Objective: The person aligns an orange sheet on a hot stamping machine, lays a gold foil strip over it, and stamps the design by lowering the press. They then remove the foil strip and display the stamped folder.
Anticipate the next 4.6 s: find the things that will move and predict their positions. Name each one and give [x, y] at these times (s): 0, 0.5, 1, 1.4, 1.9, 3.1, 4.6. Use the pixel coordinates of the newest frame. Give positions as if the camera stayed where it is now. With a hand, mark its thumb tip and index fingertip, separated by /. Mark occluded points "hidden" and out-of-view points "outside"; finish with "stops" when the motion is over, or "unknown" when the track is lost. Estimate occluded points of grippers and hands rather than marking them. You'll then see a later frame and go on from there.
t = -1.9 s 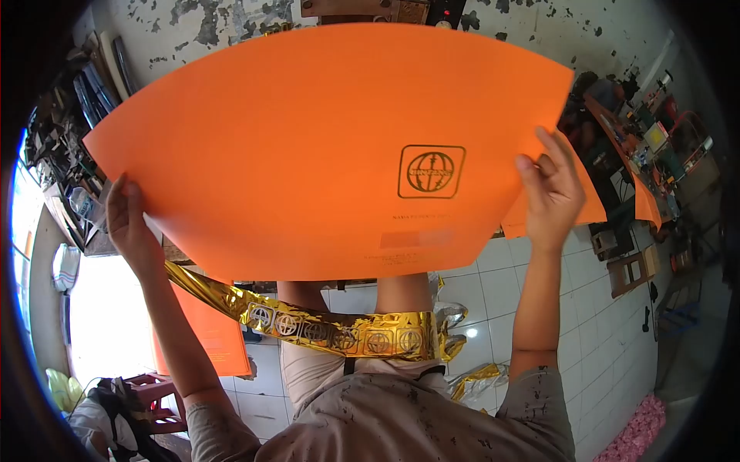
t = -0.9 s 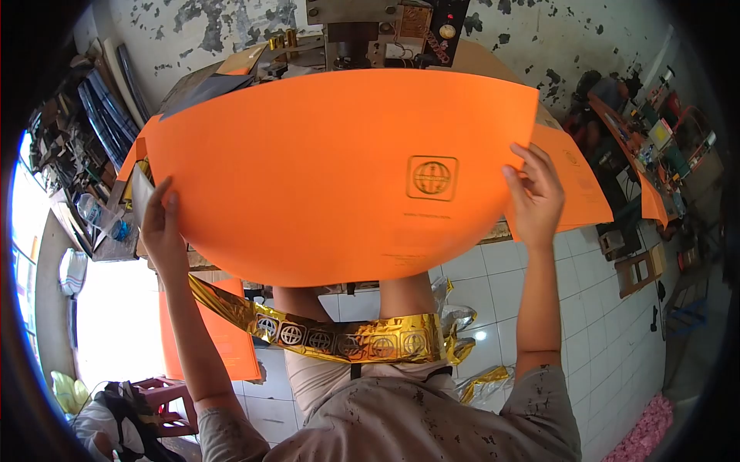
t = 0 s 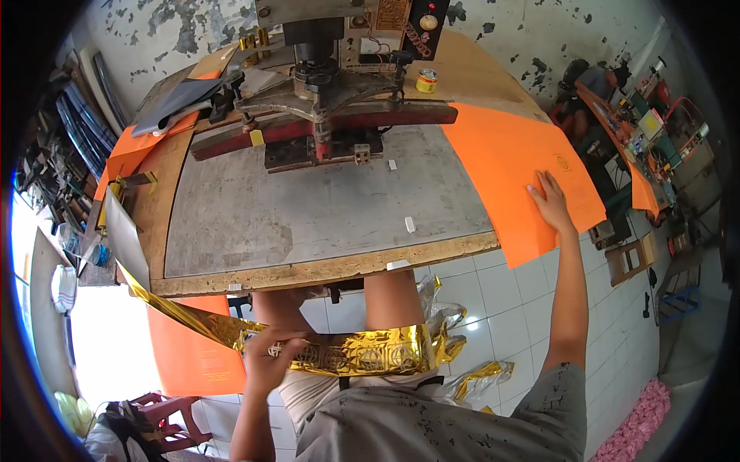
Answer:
orange folder sheet with gold text: [194, 352] [194, 352] [179, 351] [165, 356] [184, 352] [167, 437] [253, 222]
left hand: [298, 342]/[297, 340] [214, 353]/[203, 353] [233, 353]/[225, 348] [220, 351]/[224, 358] [207, 359]/[209, 356] [231, 409]/[228, 407] [211, 284]/[203, 268]
right hand: [529, 188]/[539, 172] [531, 171]/[545, 160] [443, 262]/[454, 237] [442, 260]/[451, 237] [442, 260]/[451, 236] [232, 404]/[215, 391] [398, 263]/[397, 238]

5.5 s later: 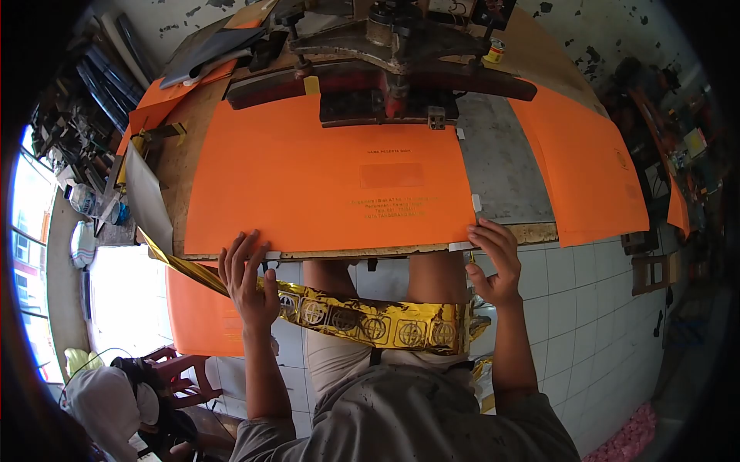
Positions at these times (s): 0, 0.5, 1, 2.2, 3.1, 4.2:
left hand: [269, 267]/[265, 245] [384, 216]/[369, 187] [396, 216]/[387, 186] [394, 217]/[385, 188] [392, 217]/[381, 195] [396, 223]/[387, 200]
right hand: [466, 263]/[473, 235] [481, 265]/[495, 230] [471, 259]/[489, 236] stops

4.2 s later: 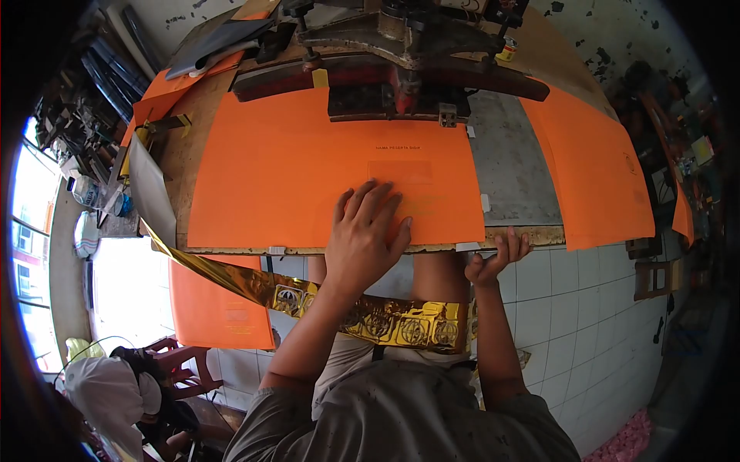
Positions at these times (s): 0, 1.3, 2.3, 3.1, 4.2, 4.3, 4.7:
left hand: [403, 221]/[395, 198] [283, 259]/[277, 239] [285, 257]/[278, 242] [266, 295]/[273, 293] [272, 284]/[285, 276] [270, 284]/[282, 274] [278, 283]/[289, 274]
right hand: [477, 258]/[497, 236] [471, 263]/[473, 228] [474, 262]/[479, 227] [509, 260]/[514, 240] [499, 253]/[510, 231] stops

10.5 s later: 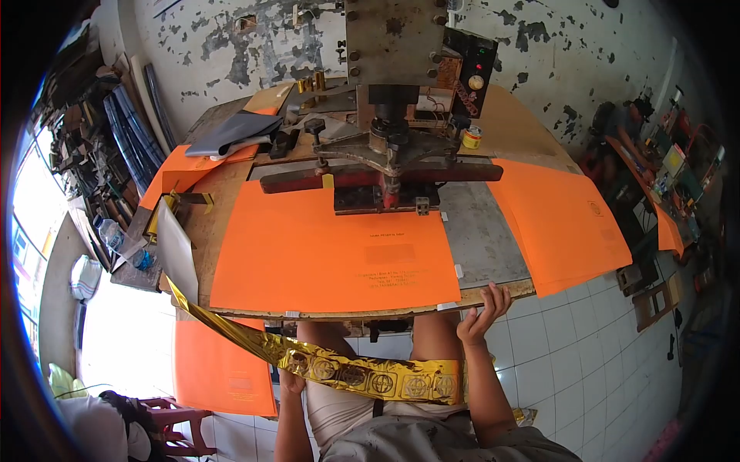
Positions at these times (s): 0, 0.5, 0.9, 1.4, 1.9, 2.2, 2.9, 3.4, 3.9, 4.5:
orange folder sheet with gold text: [335, 245] [335, 245] [335, 245] [335, 245] [335, 245] [335, 245] [335, 245] [335, 245] [349, 252] [344, 247]
gold foil strip: [310, 365] [310, 365] [310, 365] [310, 365] [310, 365] [310, 365] [292, 398] [299, 369] stops
left hand: [284, 352]/[295, 346] [283, 353]/[295, 347] [282, 352]/[294, 346] [285, 352]/[295, 341] [288, 356]/[300, 347] [277, 358]/[287, 344] [202, 364]/[212, 353] [278, 306]/[270, 288] [288, 297]/[287, 287] [286, 274]/[283, 268]
right hand: [475, 308]/[483, 290] [475, 308]/[484, 290] [475, 308]/[484, 290] [474, 307]/[484, 290] [470, 322]/[483, 293] [470, 328]/[483, 295] [473, 313]/[481, 290] [452, 288]/[447, 275] [456, 289]/[451, 277] [452, 282]/[450, 264]

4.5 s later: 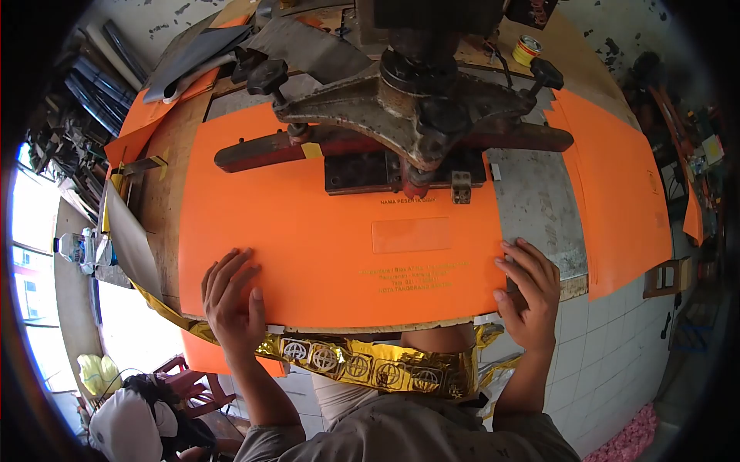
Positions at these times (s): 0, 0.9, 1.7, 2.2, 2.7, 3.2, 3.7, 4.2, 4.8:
gold foil strip: [296, 351] [296, 351] [296, 351] [287, 383] [324, 290] [349, 262] [363, 212] [332, 181] [325, 182]
left hand: [257, 285]/[253, 269] [257, 284]/[255, 268] [191, 345]/[174, 344] [198, 371]/[195, 359] [255, 375]/[224, 339] [184, 238]/[173, 212] [205, 219]/[204, 197] [206, 203]/[203, 182] [200, 199]/[201, 182]
right hand: [500, 291]/[501, 263] [501, 290]/[502, 263] [449, 373]/[449, 363] [400, 393]/[403, 382] [564, 373]/[566, 369] [595, 281]/[596, 284] [601, 201]/[608, 202] [584, 146]/[590, 148] [580, 142]/[587, 144]

